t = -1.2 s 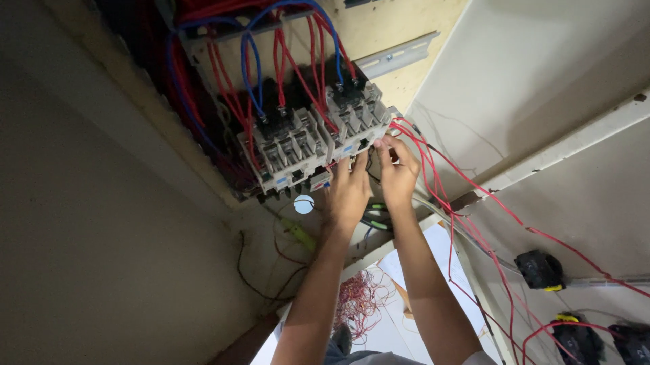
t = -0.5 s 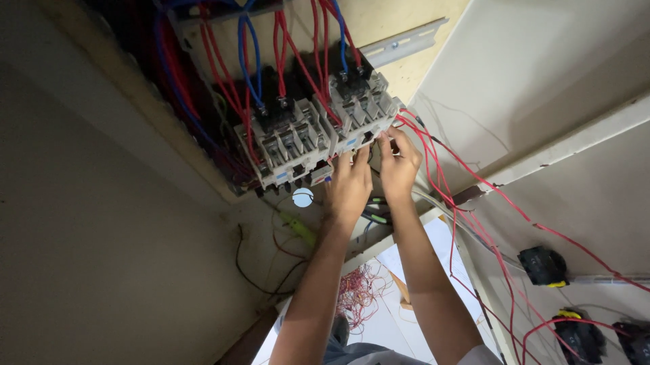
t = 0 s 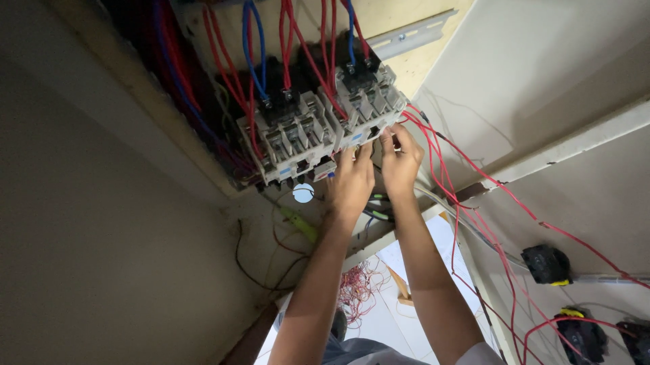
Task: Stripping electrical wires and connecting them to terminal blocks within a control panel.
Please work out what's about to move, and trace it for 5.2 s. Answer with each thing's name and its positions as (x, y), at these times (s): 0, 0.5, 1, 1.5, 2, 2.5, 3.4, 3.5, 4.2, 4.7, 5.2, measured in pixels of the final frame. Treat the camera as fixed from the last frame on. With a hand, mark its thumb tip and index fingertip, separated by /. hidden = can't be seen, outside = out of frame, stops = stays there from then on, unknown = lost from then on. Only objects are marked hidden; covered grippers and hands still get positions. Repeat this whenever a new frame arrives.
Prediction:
black wire with blue terminal: (377, 158) (383, 161) (387, 164) (388, 163) (383, 164) (386, 164) (384, 157) (384, 152) (379, 144) stops
left hand: (364, 156)/(369, 139) (368, 158)/(374, 139) (372, 165)/(387, 144) (366, 154)/(381, 144) (365, 156)/(379, 146) (364, 159)/(379, 147) (364, 151)/(375, 140) (363, 151)/(374, 136) stops
right hand: (384, 127)/(385, 123) (397, 135)/(394, 129) (398, 155)/(398, 153) (397, 158)/(395, 160) (396, 162)/(394, 166) (397, 158)/(393, 162) (392, 152)/(391, 149) (394, 150)/(395, 147) (385, 127)/(388, 126) (385, 128)/(385, 125) (384, 128)/(383, 124)

